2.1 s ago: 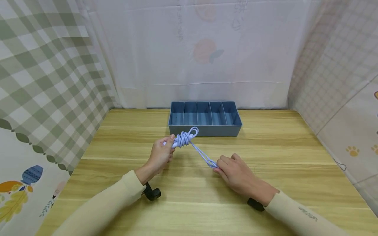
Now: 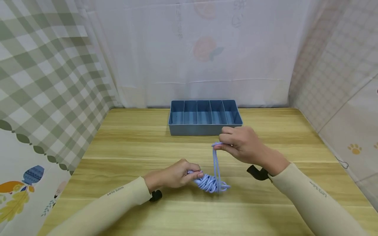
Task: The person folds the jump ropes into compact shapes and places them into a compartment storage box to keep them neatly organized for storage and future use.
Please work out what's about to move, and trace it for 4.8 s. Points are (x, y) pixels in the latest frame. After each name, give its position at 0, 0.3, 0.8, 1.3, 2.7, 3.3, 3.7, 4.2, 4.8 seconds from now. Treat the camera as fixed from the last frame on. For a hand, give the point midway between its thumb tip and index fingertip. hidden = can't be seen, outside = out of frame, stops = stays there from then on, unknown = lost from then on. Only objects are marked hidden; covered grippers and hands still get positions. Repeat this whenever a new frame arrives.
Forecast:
light blue jump rope: (208, 184) (211, 184) (190, 133) (173, 124) (208, 179) (197, 142) (196, 143) (198, 149) (198, 148)
left hand: (203, 179) (204, 181) (184, 135) (172, 127) (202, 174) (193, 146) (191, 147) (193, 152) (192, 154)
right hand: (227, 150) (219, 148) (215, 160) (222, 175) (221, 144) (211, 167) (211, 167) (210, 157) (217, 144)

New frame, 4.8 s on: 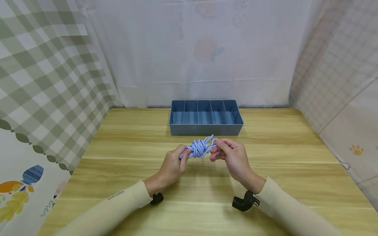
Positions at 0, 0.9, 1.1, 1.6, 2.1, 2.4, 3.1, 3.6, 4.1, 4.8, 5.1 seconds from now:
light blue jump rope: (198, 148) (199, 150) (199, 151) (199, 152) (199, 153) (199, 154) (200, 158) (199, 156) (202, 160) (196, 144) (197, 143)
left hand: (193, 155) (196, 157) (196, 158) (194, 159) (194, 160) (194, 162) (194, 165) (194, 164) (197, 166) (191, 150) (190, 148)
right hand: (218, 144) (216, 148) (216, 146) (217, 148) (217, 149) (217, 149) (216, 153) (216, 152) (215, 154) (203, 154) (199, 157)

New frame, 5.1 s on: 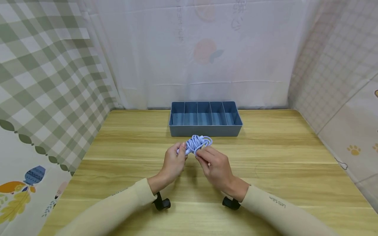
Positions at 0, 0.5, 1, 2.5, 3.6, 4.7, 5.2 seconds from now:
light blue jump rope: (196, 144) (197, 143) (197, 143) (190, 140) (188, 135) (185, 128) (184, 125)
left hand: (190, 149) (191, 146) (191, 146) (185, 148) (187, 145) (186, 139) (185, 136)
right hand: (199, 157) (196, 159) (195, 162) (217, 143) (240, 122) stops

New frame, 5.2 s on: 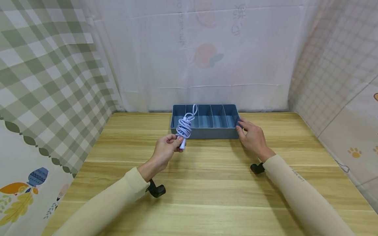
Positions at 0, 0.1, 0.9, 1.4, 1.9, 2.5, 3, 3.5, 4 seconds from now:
light blue jump rope: (185, 127) (184, 126) (186, 118) (188, 114) (189, 113) (191, 115) (191, 116) (191, 116) hidden
left hand: (186, 138) (186, 137) (188, 127) (190, 123) (192, 121) stops

